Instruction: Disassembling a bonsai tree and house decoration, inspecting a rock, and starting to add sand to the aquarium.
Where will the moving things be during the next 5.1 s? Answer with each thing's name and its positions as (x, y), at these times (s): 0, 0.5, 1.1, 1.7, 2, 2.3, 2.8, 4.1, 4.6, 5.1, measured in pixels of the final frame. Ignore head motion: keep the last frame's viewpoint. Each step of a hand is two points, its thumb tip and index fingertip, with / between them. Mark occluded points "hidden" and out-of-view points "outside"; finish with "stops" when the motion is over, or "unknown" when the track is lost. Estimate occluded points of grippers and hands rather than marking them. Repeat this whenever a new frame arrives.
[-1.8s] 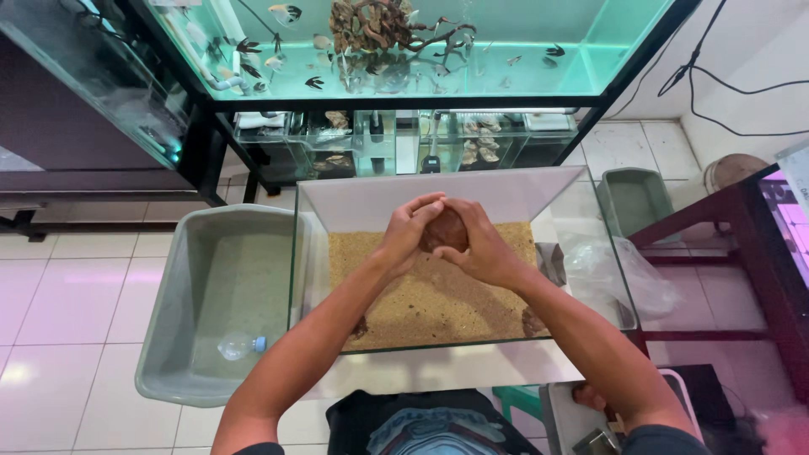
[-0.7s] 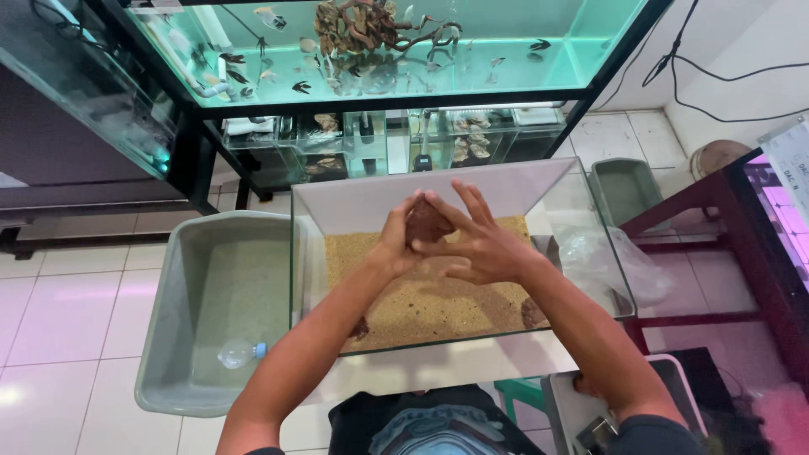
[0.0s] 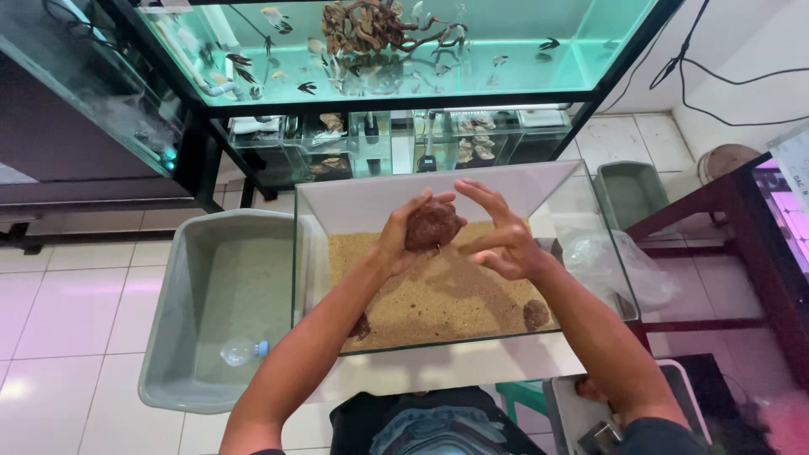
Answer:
rounded reddish-brown rock: (431, 225) (439, 226) (426, 229) (419, 228) (419, 228) (413, 227) (434, 230) (217, 313) (145, 392) (225, 384)
left hand: (428, 187)/(455, 194) (433, 192)/(446, 195) (424, 195)/(432, 209) (418, 197)/(424, 204) (416, 201)/(419, 210) (404, 205)/(414, 209) (415, 208)/(422, 191) (196, 302)/(198, 256) (126, 390)/(106, 339) (209, 385)/(195, 346)
right hand: (473, 261)/(456, 255) (449, 242)/(447, 204) (444, 258)/(429, 235) (438, 267)/(427, 226) (444, 292)/(434, 269) (441, 292)/(443, 277) (428, 259)/(438, 198) (215, 346)/(232, 268) (142, 425)/(145, 359) (230, 409)/(230, 358)

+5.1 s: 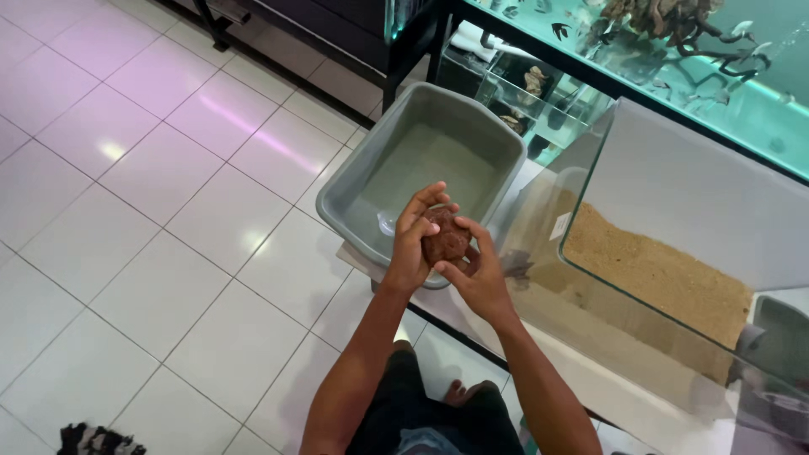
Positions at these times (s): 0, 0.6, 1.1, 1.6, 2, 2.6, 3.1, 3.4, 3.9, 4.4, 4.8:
rounded reddish-brown rock: (445, 238) (465, 316) (537, 393) outside outside outside outside outside outside outside outside
left hand: (436, 229)/(441, 186) (459, 319)/(470, 286) (533, 386)/(549, 350) outside/(670, 437) outside outside outside outside outside outside outside
right hand: (437, 263)/(461, 218) (452, 351)/(481, 309) (515, 416)/(562, 393) outside outside outside outside outside outside outside outside

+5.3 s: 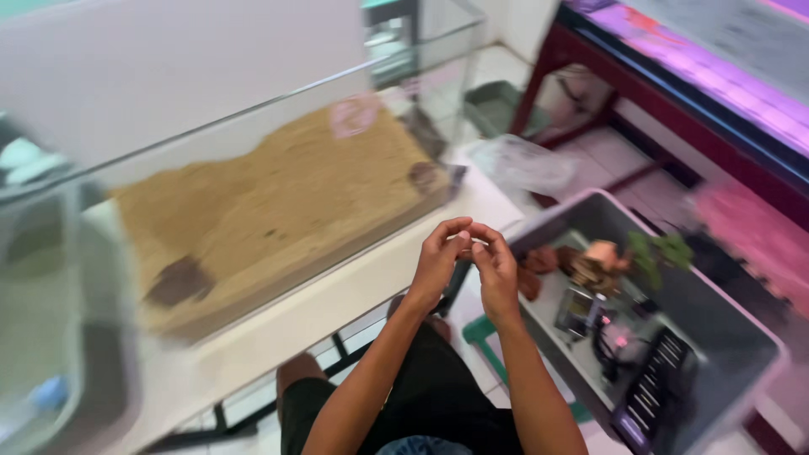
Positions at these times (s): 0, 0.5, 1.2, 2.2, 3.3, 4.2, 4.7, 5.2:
rough dark brown rock: (180, 282) (180, 282) (180, 282) (180, 282) (180, 282) (172, 292) (184, 269) (137, 147)
left hand: (464, 234)/(469, 220) (298, 285)/(302, 265) (123, 378)/(134, 355) outside outside/(16, 50) (31, 90)/(72, 100) (9, 71)/(54, 79) outside/(51, 68)
right hand: (476, 245)/(476, 225) (311, 298)/(303, 275) (147, 392)/(131, 368) outside (28, 153)/(50, 151) (169, 281)/(109, 282) (175, 271)/(138, 267) (120, 121)/(101, 103)

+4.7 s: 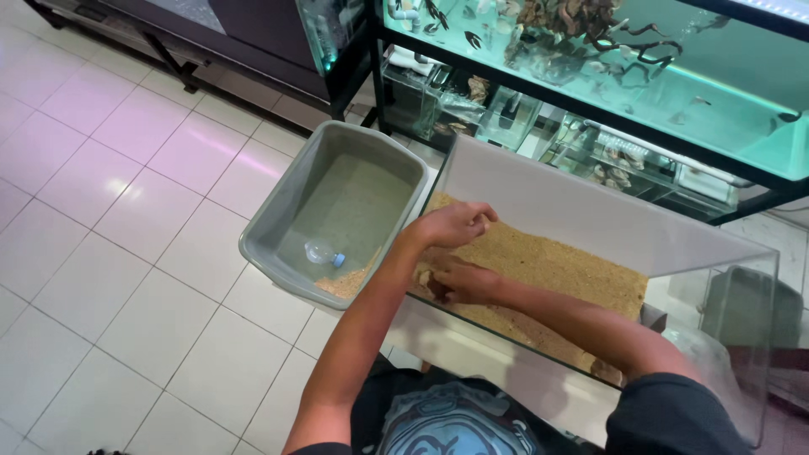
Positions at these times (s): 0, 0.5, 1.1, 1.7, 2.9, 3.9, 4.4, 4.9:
rough dark brown rock: (439, 286) (492, 277) (551, 253) (563, 240) (565, 240) (569, 238) (556, 252) (587, 238)
left hand: (486, 226)/(494, 223) (502, 213)/(500, 225) (596, 221)/(583, 254) (582, 194)/(597, 226) (518, 180)/(557, 202) (556, 186)/(592, 217) (563, 192)/(567, 209) (558, 184)/(590, 219)
right hand: (439, 299)/(428, 280) (502, 292)/(504, 284) (561, 277)/(567, 284) (571, 268)/(615, 213) (564, 271)/(594, 225) (556, 272)/(599, 219) (544, 272)/(574, 226) (578, 248)/(620, 215)

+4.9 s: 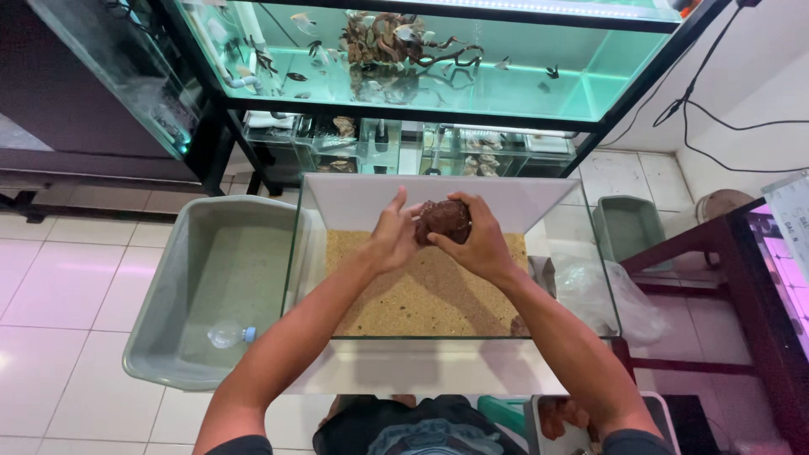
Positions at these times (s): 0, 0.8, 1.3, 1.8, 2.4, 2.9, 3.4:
rough dark brown rock: (444, 222) (440, 218) (430, 230) (444, 208) (417, 227) (415, 227) (434, 226)
left hand: (400, 186)/(440, 205) (403, 189)/(423, 205) (426, 205)/(402, 198) (388, 197)/(400, 217) (383, 186)/(435, 206) (358, 192)/(394, 199) (423, 192)/(442, 196)
right hand: (430, 233)/(450, 194) (431, 232)/(452, 193) (431, 252)/(435, 202) (442, 233)/(453, 190) (431, 236)/(422, 216) (430, 237)/(425, 217) (430, 241)/(438, 198)

